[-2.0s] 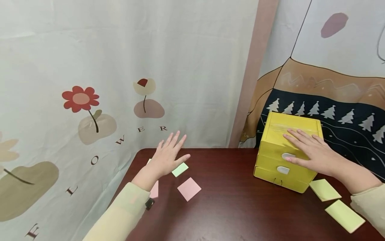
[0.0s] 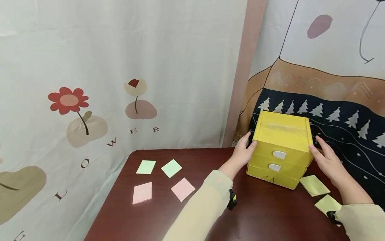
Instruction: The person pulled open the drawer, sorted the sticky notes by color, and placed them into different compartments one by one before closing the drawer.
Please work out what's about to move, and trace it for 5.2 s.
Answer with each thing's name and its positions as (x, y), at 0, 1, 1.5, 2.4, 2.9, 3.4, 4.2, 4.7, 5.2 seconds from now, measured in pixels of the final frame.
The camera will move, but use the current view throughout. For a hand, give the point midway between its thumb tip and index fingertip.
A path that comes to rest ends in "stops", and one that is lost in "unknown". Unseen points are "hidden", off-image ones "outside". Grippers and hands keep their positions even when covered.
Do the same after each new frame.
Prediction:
yellow drawer cabinet: (281, 149) (280, 149) (277, 149) (269, 151) (260, 152) (253, 152) (241, 153) (233, 153) (229, 152)
yellow drawer with white handle: (280, 154) (280, 154) (277, 155) (270, 159) (262, 160) (255, 161) (242, 161) (234, 161) (230, 160)
left hand: (248, 135) (250, 136) (248, 138) (240, 141) (231, 142) (224, 142) (212, 145) (204, 146) (199, 146)
right hand: (310, 140) (305, 142) (302, 143) (293, 145) (284, 146) (277, 146) (263, 146) (253, 145) (248, 144)

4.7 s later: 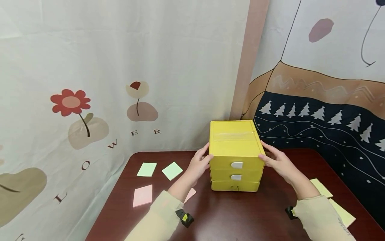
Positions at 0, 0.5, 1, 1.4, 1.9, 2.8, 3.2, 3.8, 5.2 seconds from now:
yellow drawer cabinet: (235, 155) (231, 154) (229, 153) stops
yellow drawer with white handle: (236, 164) (232, 163) (230, 161) stops
left hand: (206, 148) (201, 148) (200, 146) (199, 144) (199, 144) (199, 145) (201, 145) (222, 158) (228, 159)
right hand: (256, 147) (250, 146) (248, 144) (247, 143) stops

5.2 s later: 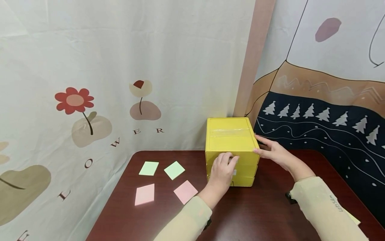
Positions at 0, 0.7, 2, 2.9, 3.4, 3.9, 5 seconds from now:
left hand: (231, 159) (230, 160) (229, 161) (230, 165) (232, 168) (231, 169) (232, 175)

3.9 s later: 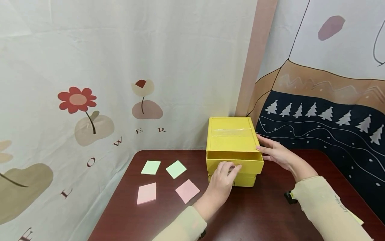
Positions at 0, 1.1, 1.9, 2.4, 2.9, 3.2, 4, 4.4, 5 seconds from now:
left hand: (233, 168) (234, 174) (234, 177) (235, 177) (226, 179) (201, 168) (184, 173) (183, 180) (183, 186)

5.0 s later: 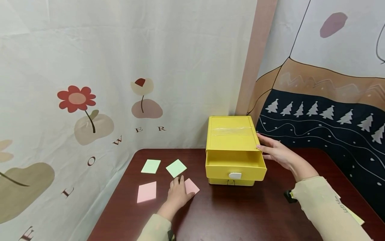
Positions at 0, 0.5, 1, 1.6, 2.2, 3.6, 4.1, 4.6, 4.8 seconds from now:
pink sticky note pad: (191, 187) (191, 188) (190, 186) (189, 186) (187, 184) (185, 169) (182, 162) (187, 152) (187, 152)
left hand: (183, 185) (185, 188) (186, 186) (184, 181) (183, 181) (183, 175) (182, 171) (182, 166) (183, 166)

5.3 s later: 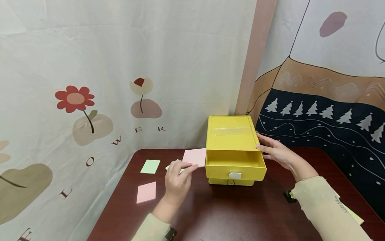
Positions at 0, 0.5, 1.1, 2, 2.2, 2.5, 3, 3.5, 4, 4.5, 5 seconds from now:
pink sticky note pad: (194, 158) (202, 159) (213, 159) (225, 160) (227, 158) (229, 157) (233, 157) (233, 156) (232, 156) (232, 157) (230, 159)
left hand: (187, 166) (194, 166) (207, 164) (220, 162) (222, 161) (222, 158) (227, 157) (225, 156) stops

